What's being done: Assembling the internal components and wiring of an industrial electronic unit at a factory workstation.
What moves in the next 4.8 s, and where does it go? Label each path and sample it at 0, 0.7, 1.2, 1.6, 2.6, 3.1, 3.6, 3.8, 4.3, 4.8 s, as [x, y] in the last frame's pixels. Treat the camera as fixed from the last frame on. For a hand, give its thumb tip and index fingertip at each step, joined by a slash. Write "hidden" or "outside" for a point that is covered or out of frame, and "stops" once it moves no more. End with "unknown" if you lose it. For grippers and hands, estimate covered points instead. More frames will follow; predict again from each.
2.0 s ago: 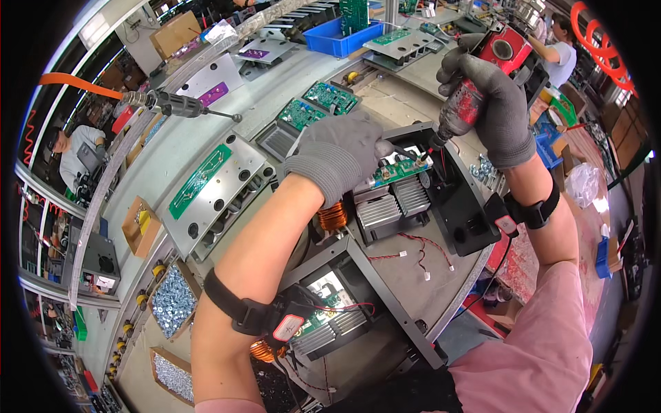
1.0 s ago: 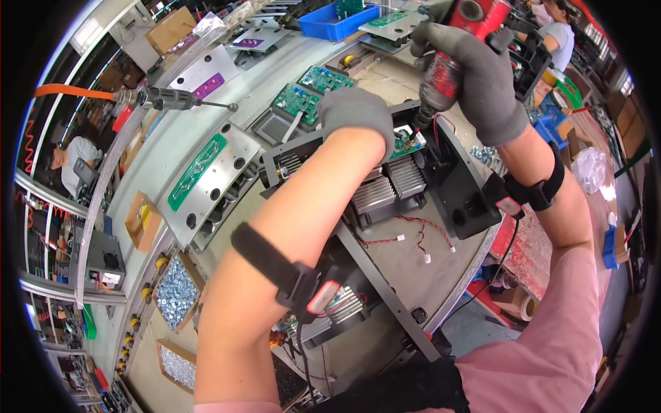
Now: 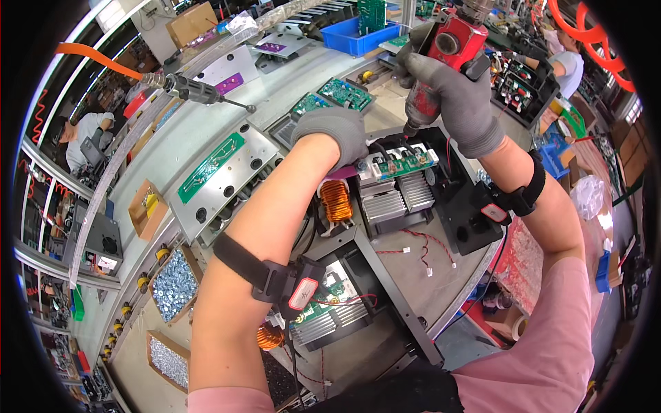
red pneumatic screwdriver: [438, 72] [424, 69] [399, 63] [605, 165] [541, 263] stops
dark metal chassis with circuit boards and coil: [398, 192] [398, 192] [398, 192] [398, 192] [398, 192] [398, 192] [394, 194] [396, 210] stops
dark metal chassis with circuit boards and coil: [333, 310] [333, 310] [333, 310] [333, 310] [309, 318] [318, 298] [304, 316] [305, 313] [303, 313] [316, 321]
left hand: [355, 147]/[344, 141] [361, 145]/[349, 138] [362, 150]/[349, 140] [207, 196]/[212, 184] [247, 339]/[208, 298] [230, 294]/[228, 296] [220, 288]/[222, 288] [222, 286]/[221, 289] [221, 285]/[222, 284] [223, 268]/[225, 254]
right hand: [414, 63]/[412, 40] [401, 63]/[405, 43] [368, 61]/[374, 45] [576, 133]/[575, 105] [438, 298]/[423, 276] [402, 359]/[388, 361] [487, 233]/[494, 200] [515, 209]/[507, 174] [381, 381]/[352, 385] [372, 373]/[381, 346]

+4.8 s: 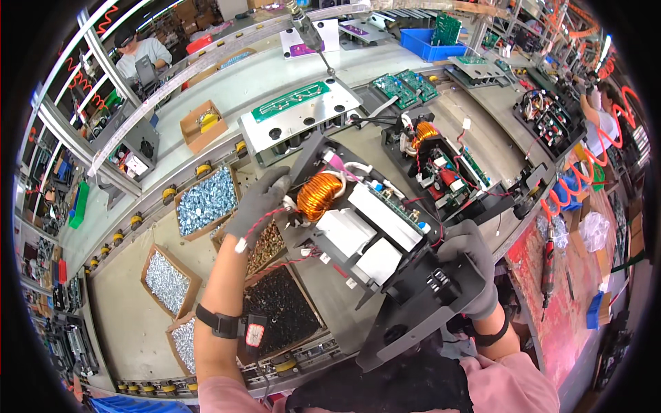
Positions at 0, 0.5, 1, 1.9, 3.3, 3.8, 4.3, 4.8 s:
dark metal chassis with circuit boards and coil: [452, 170] [452, 170] [455, 180] [463, 169] [476, 157] stops
dark metal chassis with circuit boards and coil: [374, 240] [398, 219] [393, 214] [429, 210] [439, 207] [444, 200] [444, 215] [444, 237]
left hand: [285, 181]/[287, 173] [362, 104]/[358, 97] [418, 114]/[413, 116] [454, 115]/[437, 110] [337, 174]/[334, 163] [375, 166]/[386, 138] [380, 228]/[385, 181] [375, 264]/[386, 219]
right hand: [425, 290]/[441, 257] [465, 255]/[463, 236] [449, 269]/[444, 250] [462, 223]/[460, 210] [515, 218]/[500, 201] [453, 260]/[501, 233] [509, 234]/[527, 217] [516, 236]/[530, 222]

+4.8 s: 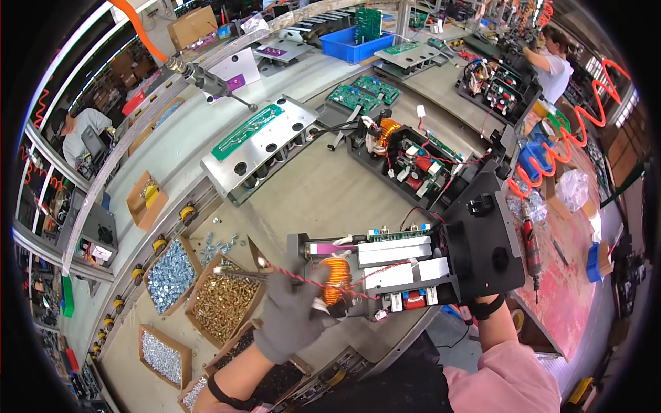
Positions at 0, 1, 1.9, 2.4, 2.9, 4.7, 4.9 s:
red pneumatic screwdriver: [531, 248] [531, 248] [554, 227] [569, 212] [511, 324] [510, 234] [513, 230]
dark metal chassis with circuit boards and coil: [421, 165] [444, 123] [412, 141] stops
dark metal chassis with circuit boards and coil: [401, 266] [386, 265] [391, 267] stops
brass screw: hidden hidden hidden hidden hidden [399, 219] [412, 214]
left hand: [333, 313]/[328, 271] [314, 295]/[318, 242] [241, 291]/[235, 275] [223, 308]/[222, 299] [207, 302]/[215, 289] [342, 236]/[326, 232] [338, 234]/[325, 227]
right hand: [483, 242]/[496, 220] [497, 141]/[493, 139] [532, 242]/[545, 237] [576, 217]/[566, 203] [588, 344]/[586, 272] [541, 253]/[561, 190] [543, 246]/[561, 180]

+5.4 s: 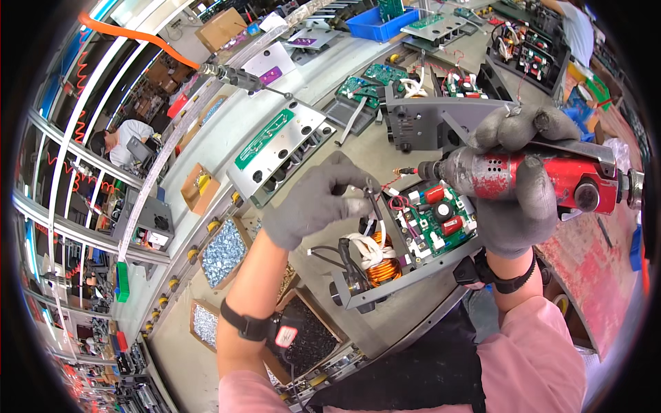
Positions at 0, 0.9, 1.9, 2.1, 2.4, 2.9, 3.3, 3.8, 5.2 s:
red pneumatic screwdriver: [516, 177] [515, 159] [509, 164] [508, 165] [507, 166] [514, 216] [502, 210] [436, 206] [445, 204]
brass screw: [398, 171] [400, 166] [402, 171] [405, 171] [404, 171] [405, 215] hidden hidden hidden
left hand: [369, 209]/[370, 190] [392, 290]/[386, 267] [399, 271]/[394, 263] [400, 271]/[392, 265] [388, 281]/[395, 267] [390, 280]/[389, 270] [390, 273]/[396, 263] [395, 263]/[399, 258] [330, 199]/[341, 186]
right hand: [535, 186]/[544, 115] [555, 155]/[546, 97] [550, 159]/[539, 111] [551, 159]/[540, 107] [552, 160]/[542, 106] [558, 222]/[552, 163] [522, 206]/[509, 150] [393, 228]/[398, 163] [397, 227]/[409, 185]

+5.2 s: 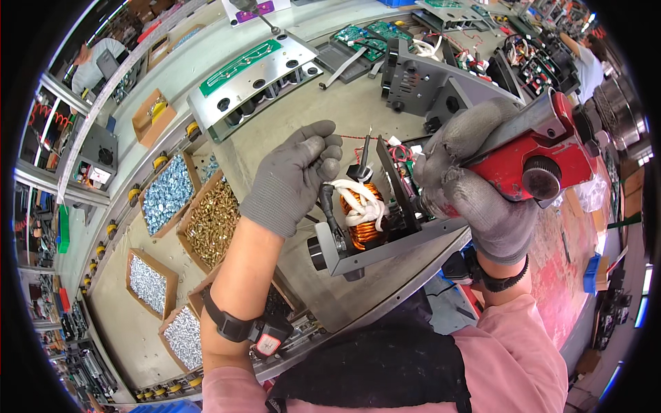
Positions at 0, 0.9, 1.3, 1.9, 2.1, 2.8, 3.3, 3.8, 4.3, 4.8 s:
red pneumatic screwdriver: [506, 165] [503, 167] [497, 151] [577, 153] [583, 173] [560, 129] [545, 117] [529, 113] [543, 124] [514, 134]
brass screw: hidden hidden hidden hidden hidden [441, 95] [427, 94] [410, 106] [435, 124] hidden
left hand: [313, 138]/[327, 127] [319, 124]/[331, 128] [335, 105]/[342, 108] [383, 101]/[384, 146] [384, 100]/[381, 159] [357, 157]/[352, 168] [339, 184]/[338, 182] [349, 215]/[340, 217] [353, 211]/[346, 215] [361, 208]/[358, 209]
right hand: [443, 179]/[460, 132] [427, 202]/[429, 125] [446, 200]/[446, 131] [610, 163]/[600, 81] [612, 194]/[613, 98] [593, 131]/[586, 89] [582, 117]/[575, 79] [566, 113]/[553, 73] [575, 128]/[564, 84] [471, 159]/[462, 90]

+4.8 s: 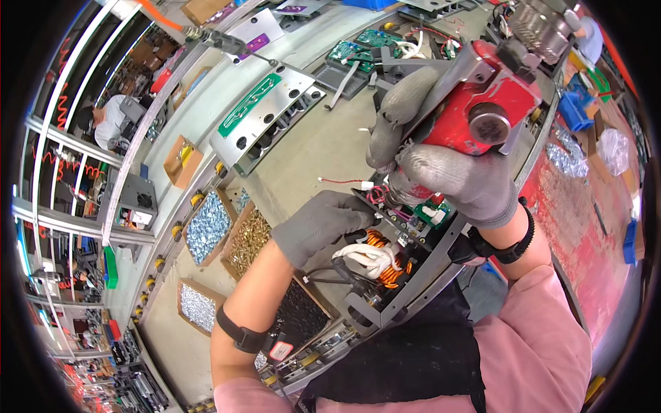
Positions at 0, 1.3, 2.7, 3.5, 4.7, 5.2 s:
red pneumatic screwdriver: [460, 129] [442, 191] [552, 176] [619, 138] [609, 99] [588, 83]
dark metal chassis with circuit boards and coil: [408, 67] [408, 67] [408, 67] [465, 60] [510, 93] [503, 95]
brass screw: hidden [340, 168] [368, 160] [522, 105] [535, 78] [511, 65]
left hand: [371, 218]/[373, 219] [323, 163]/[340, 147] [210, 225]/[223, 225] [423, 36]/[409, 37] [483, 82]/[470, 88] [466, 93]/[452, 84]
right hand: [413, 168]/[399, 103] [466, 223]/[460, 8] unknown

